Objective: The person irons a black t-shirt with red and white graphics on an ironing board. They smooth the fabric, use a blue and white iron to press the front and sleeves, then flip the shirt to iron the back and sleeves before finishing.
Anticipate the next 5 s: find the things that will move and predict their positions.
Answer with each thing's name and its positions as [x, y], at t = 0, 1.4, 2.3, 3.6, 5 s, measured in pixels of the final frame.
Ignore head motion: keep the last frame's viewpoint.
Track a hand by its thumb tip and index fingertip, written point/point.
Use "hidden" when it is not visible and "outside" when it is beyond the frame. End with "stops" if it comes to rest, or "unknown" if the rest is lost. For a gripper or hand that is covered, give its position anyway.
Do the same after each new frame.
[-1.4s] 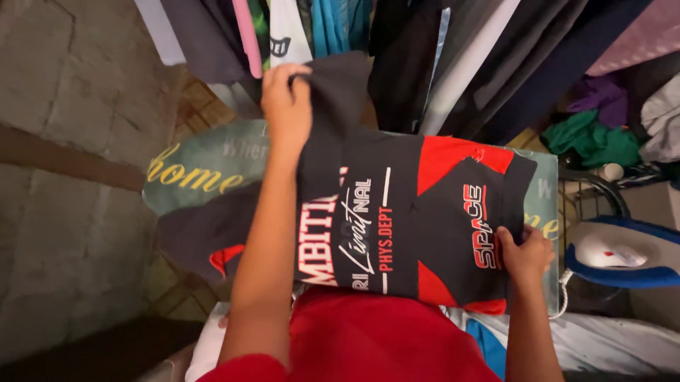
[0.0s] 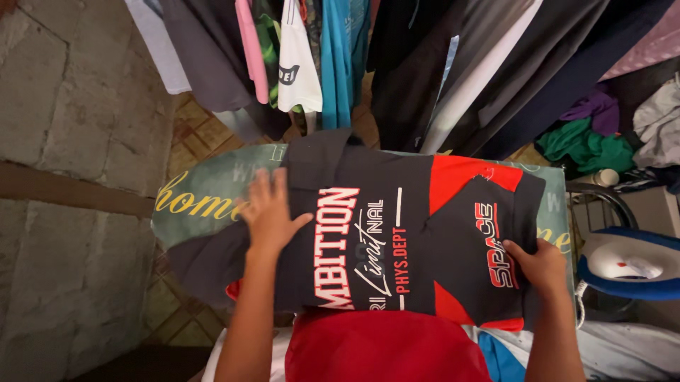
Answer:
black hoodie with red and white graphics: [377, 233] [378, 214] [372, 205] stops
blue and white iron: [631, 263] [631, 263] [631, 263] outside [523, 209]
left hand: [311, 218]/[281, 172] [294, 161]/[259, 144] [231, 148]/[209, 151] [495, 252]/[510, 221] [468, 222]/[454, 191]
right hand: [506, 244]/[531, 253] [537, 216]/[533, 219] [549, 239]/[560, 242] [678, 289]/outside [527, 199]/[540, 170]

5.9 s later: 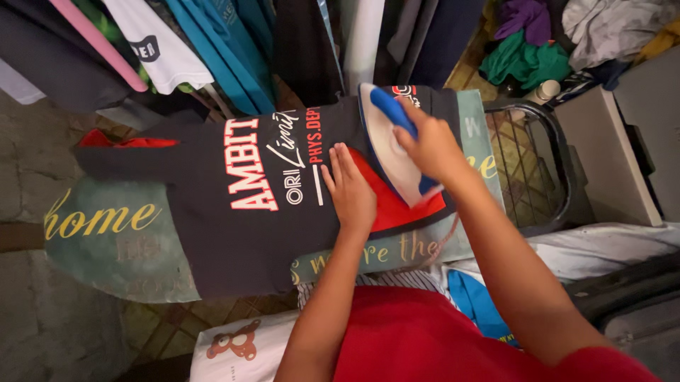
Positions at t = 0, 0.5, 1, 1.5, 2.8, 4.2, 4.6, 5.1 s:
blue and white iron: [398, 143] [455, 200] [467, 173] [434, 208] [295, 204] [152, 226] [233, 239] [190, 232]
left hand: [358, 180]/[341, 146] [374, 171]/[344, 144] [366, 175]/[346, 147] [307, 210]/[310, 180] [176, 250]/[170, 253] [180, 261]/[172, 266] [183, 264]/[174, 269] [178, 266]/[173, 270]
right hand: [395, 131]/[402, 97] [462, 196]/[475, 163] [471, 168]/[476, 138] [461, 218]/[431, 190] [300, 203]/[291, 171] [143, 226]/[124, 203] [240, 239]/[220, 212] [183, 232]/[171, 203]

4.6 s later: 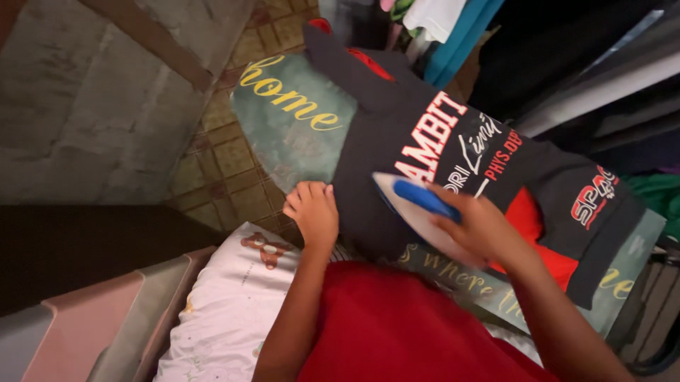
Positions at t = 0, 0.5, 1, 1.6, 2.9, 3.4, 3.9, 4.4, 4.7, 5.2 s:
blue and white iron: [428, 215] [394, 181] [467, 275] [475, 269] [596, 285] [583, 290] [633, 272] [610, 312] [644, 263] [521, 289]
left hand: [331, 188]/[321, 186] [327, 186]/[319, 187] [318, 187]/[310, 186] [403, 195]/[405, 161] [409, 205]/[423, 175] [455, 216]/[455, 183] [518, 262]/[529, 228] [518, 266]/[531, 232] [516, 261]/[528, 228] [382, 233]/[374, 209]
right hand: [433, 220]/[429, 183] [390, 177]/[395, 145] [464, 292]/[474, 254] [474, 283]/[499, 254] [604, 288]/[630, 254] [588, 295]/[608, 261] [651, 261]/outside [634, 317]/[664, 294] [678, 257]/outside [525, 303]/[516, 262]

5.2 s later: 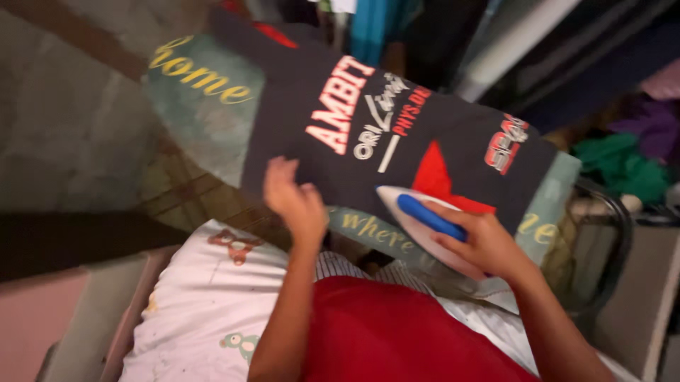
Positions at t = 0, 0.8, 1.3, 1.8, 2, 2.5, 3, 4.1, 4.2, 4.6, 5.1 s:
black hoodie with red and white graphics: [368, 140] [383, 139] [375, 133] [398, 152] [392, 132] [398, 138] [382, 130] stops
blue and white iron: [433, 228] [391, 201] [463, 196] [596, 246] [629, 282] [558, 229] [364, 140] [337, 108] [341, 112] [385, 151] [407, 156]
left hand: [307, 189]/[292, 164] [289, 272]/[281, 257] [233, 292]/[233, 294] [475, 153]/[478, 112] [530, 134]/[506, 115] [351, 116]/[367, 100] [329, 154]/[303, 102] [324, 144]/[308, 103] [323, 144]/[308, 103] [321, 144]/[306, 103] [318, 144]/[304, 103]
right hand: [436, 241]/[428, 204] [388, 201]/[374, 170] [480, 193]/[474, 153] [637, 265]/[658, 220] [667, 297]/outside [596, 242]/[615, 201] [375, 130]/[379, 99] [344, 93]/[348, 69] [348, 97]/[351, 73] [395, 140]/[399, 114] [418, 145]/[424, 119]

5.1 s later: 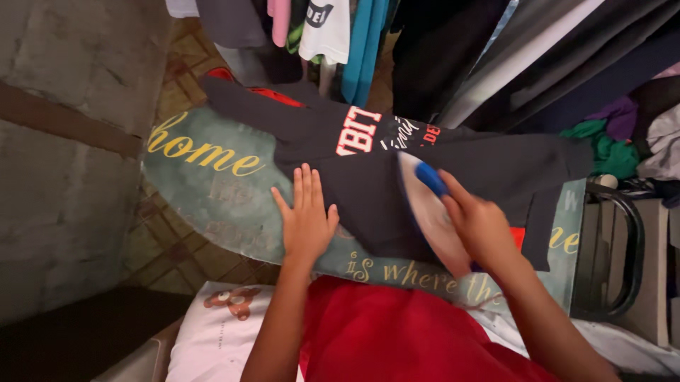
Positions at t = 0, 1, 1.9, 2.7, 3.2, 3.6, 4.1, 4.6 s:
blue and white iron: [436, 212] [448, 199] [521, 246] [520, 228] [481, 213] [455, 219] [449, 204] [444, 184]
left hand: [333, 208]/[311, 171] [333, 208]/[312, 172] [355, 173]/[344, 163] [368, 242]/[381, 223] [379, 247]/[370, 235] [395, 199]/[376, 167] stops
right hand: [445, 200]/[444, 174] [457, 178]/[459, 155] [546, 243]/[549, 215] [535, 245]/[548, 211] [490, 220]/[497, 179] [461, 221]/[460, 185] [454, 204]/[452, 168] [448, 173]/[450, 139]

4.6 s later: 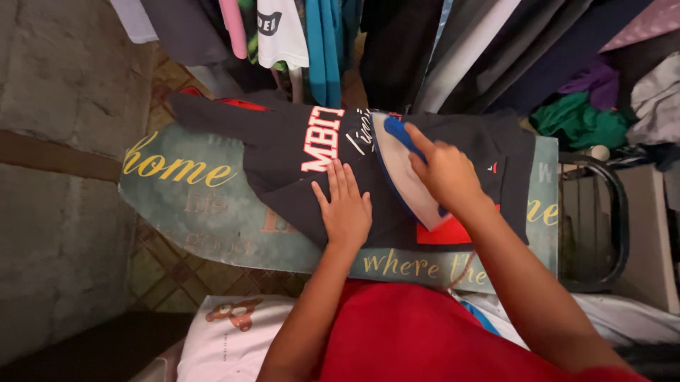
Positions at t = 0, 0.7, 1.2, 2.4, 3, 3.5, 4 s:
blue and white iron: [409, 170] [435, 162] [466, 198] [535, 222] [473, 225] [453, 181] [472, 213]
left hand: [367, 195]/[343, 165] [367, 196]/[342, 166] [367, 196]/[341, 165] [356, 256]/[369, 237] [395, 208]/[383, 178] [390, 215]/[371, 180] [390, 215]/[371, 179]
right hand: [412, 158]/[409, 124] [436, 149]/[439, 116] [475, 190]/[483, 156] [553, 228]/[574, 195] [482, 232]/[494, 195] [455, 174]/[460, 140] [472, 215]/[473, 178]

